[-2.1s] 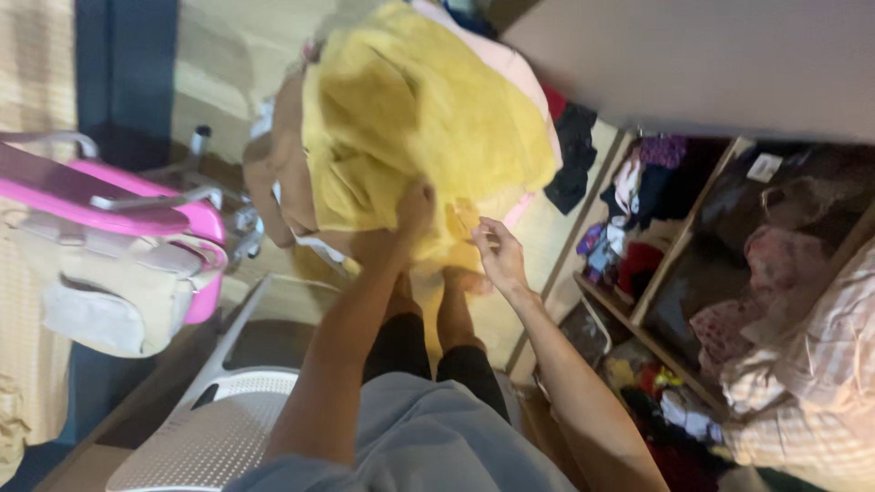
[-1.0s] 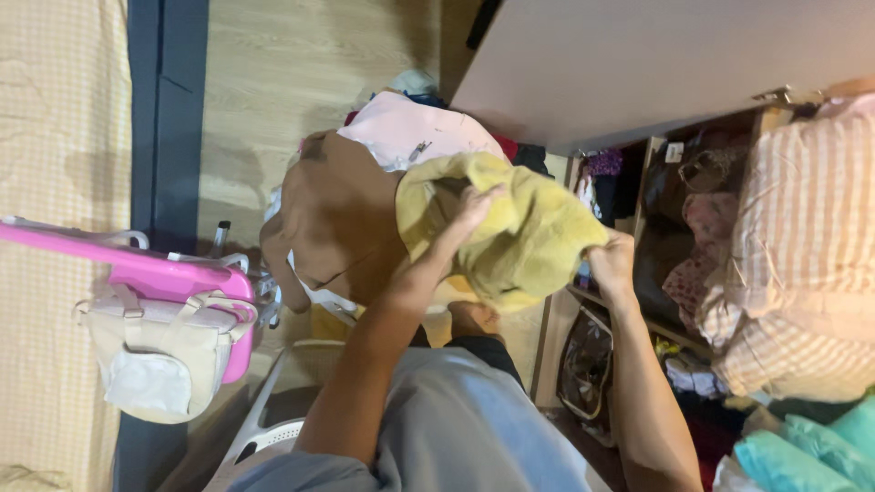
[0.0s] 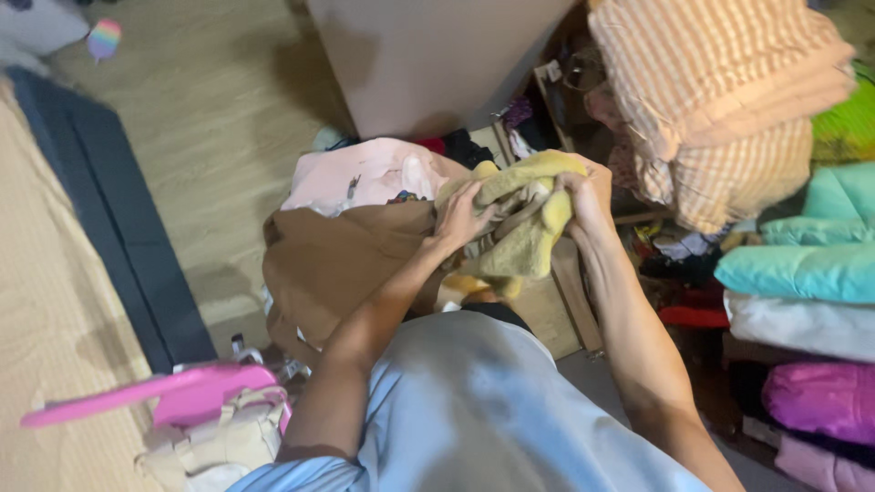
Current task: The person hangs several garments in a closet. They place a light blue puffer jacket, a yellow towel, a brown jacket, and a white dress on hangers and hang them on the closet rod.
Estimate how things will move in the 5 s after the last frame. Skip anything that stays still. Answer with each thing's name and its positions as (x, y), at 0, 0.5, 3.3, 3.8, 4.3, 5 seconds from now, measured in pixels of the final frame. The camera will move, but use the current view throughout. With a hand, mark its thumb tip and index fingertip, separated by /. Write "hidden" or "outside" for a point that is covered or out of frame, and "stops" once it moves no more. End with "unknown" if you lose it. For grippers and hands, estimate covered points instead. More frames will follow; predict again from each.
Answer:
yellow fuzzy jacket: (517, 219) (588, 208) outside outside outside outside
left hand: (493, 204)/(486, 177) (542, 133)/(530, 111) outside outside outside outside
right hand: (562, 185)/(547, 157) (693, 183)/(675, 180) unknown

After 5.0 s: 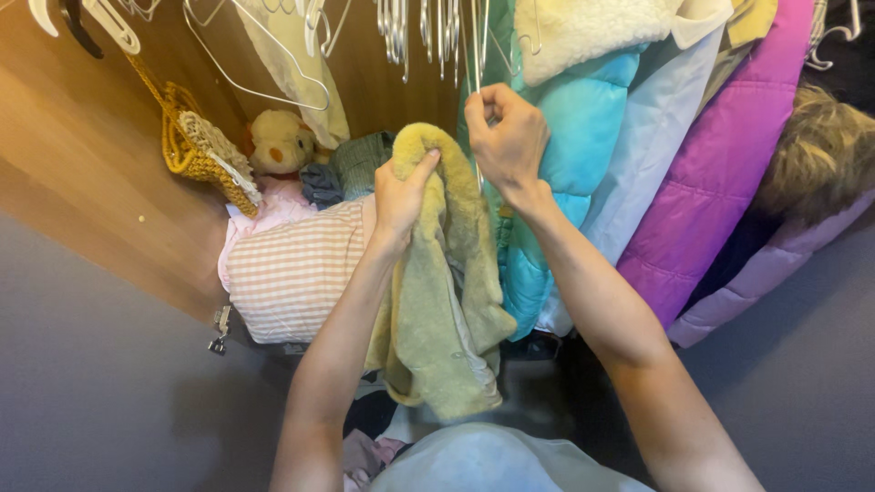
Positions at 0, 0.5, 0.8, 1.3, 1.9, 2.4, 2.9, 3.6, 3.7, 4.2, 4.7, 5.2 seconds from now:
yellow fuzzy jacket: (444, 273) (441, 273) (436, 282) (417, 280) (414, 298) (354, 301) (303, 352) (313, 346) (318, 343) (347, 297) (348, 308) (367, 288)
white wire hanger: (477, 82) (477, 151) (483, 183) (492, 271) (469, 302) (467, 278) (408, 322) (361, 278) (361, 276) (312, 268) (346, 250) (382, 227)
left hand: (435, 154)/(437, 147) (434, 169)/(437, 166) (429, 182)/(430, 181) (414, 194)/(410, 188) (448, 229)/(450, 217) (339, 234)/(336, 218) (370, 283)/(354, 258) (317, 298)/(292, 280) (314, 298)/(290, 281) (274, 300)/(245, 276) (305, 277)/(280, 250) (343, 218)/(331, 201)
right hand: (474, 94)/(475, 104) (484, 187)/(483, 193) (483, 246)/(492, 236) (516, 265)/(509, 262) (466, 278)/(473, 235) (423, 265)/(421, 252) (379, 303)/(369, 292) (388, 335)/(398, 310) (386, 324)/(393, 309) (424, 182)/(432, 188) (366, 239)/(356, 213) (361, 147)/(381, 164)

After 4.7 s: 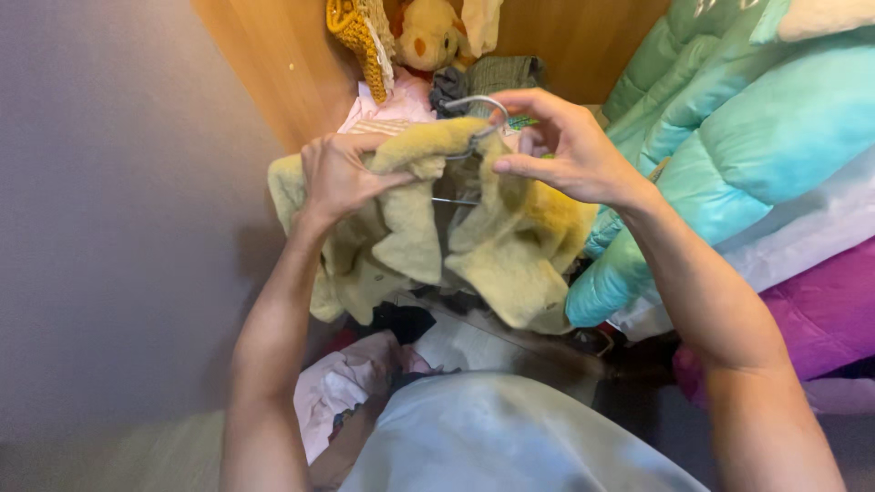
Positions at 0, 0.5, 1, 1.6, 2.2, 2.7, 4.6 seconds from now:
yellow fuzzy jacket: (444, 219) (465, 210) (473, 231) (474, 206) (489, 220) (564, 228) (742, 125)
white wire hanger: (468, 161) (506, 155) (528, 180) (607, 129) (535, 179) (634, 181) hidden
left hand: (412, 173)/(400, 136) (474, 129)/(471, 106) (434, 173)/(408, 146) (345, 144)/(342, 109) (519, 166)/(503, 146) (640, 118)/(625, 124) outside
right hand: (501, 155)/(501, 124) (528, 59)/(536, 87) (528, 119)/(533, 141) (654, 57)/(653, 86) (555, 126)/(553, 128) (658, 238)/(643, 216) unknown

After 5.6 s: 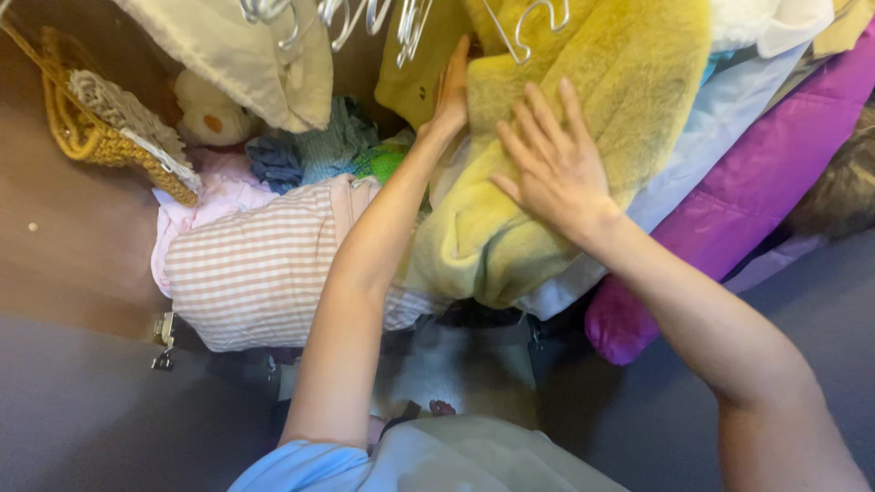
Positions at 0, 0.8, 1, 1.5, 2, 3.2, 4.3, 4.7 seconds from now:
yellow fuzzy jacket: (561, 137) (543, 171) (543, 180) (548, 170) (558, 161) (536, 85) (612, 126) (573, 151)
left hand: (475, 66)/(469, 36) (492, 92)/(480, 101) (477, 28)/(461, 41) (487, 165)/(488, 138) (478, 105)/(465, 102) outside (595, 3)/outside (493, 91)/(489, 83)
right hand: (490, 174)/(504, 115) (518, 99)/(535, 45) (507, 171)/(518, 93) (570, 261)/(587, 240) (578, 339)/(632, 341) outside (539, 138)/(565, 97) (497, 203)/(502, 175)

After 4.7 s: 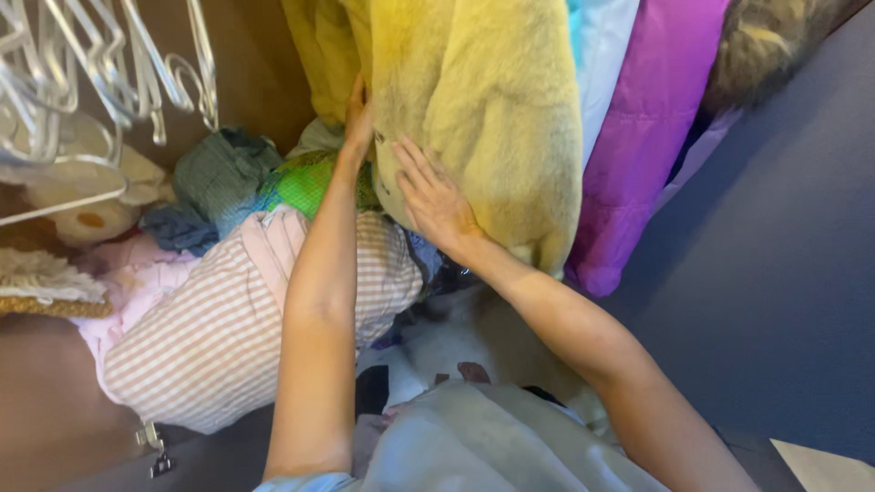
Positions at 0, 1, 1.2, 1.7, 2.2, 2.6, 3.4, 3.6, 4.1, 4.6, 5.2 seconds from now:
yellow fuzzy jacket: (472, 116) (455, 203) stops
left hand: (371, 78)/(368, 68) outside outside outside outside outside outside outside outside outside outside
right hand: (409, 202)/(402, 173) (353, 291)/(350, 280) (342, 312)/(339, 301) (286, 393)/(278, 384) outside outside outside outside outside outside outside

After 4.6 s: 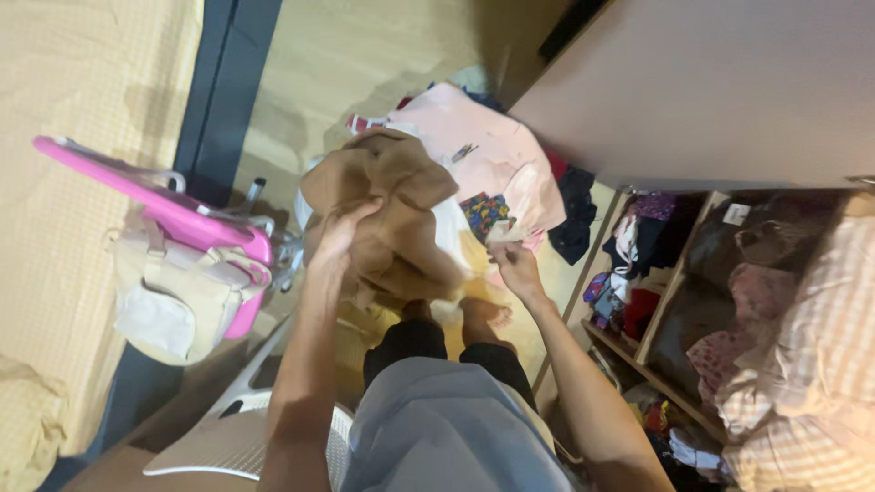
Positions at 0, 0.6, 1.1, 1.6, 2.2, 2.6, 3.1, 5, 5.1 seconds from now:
brown jacket: (383, 219) (469, 243) (633, 307) outside outside (858, 446) outside outside outside
left hand: (376, 203)/(382, 200) (404, 141)/(421, 154) (594, 35)/(582, 49) (835, 310)/outside outside outside outside outside outside
right hand: (494, 246)/(488, 245) (573, 201)/(584, 166) (820, 188)/(814, 170) outside outside (806, 409)/(867, 411) outside unknown

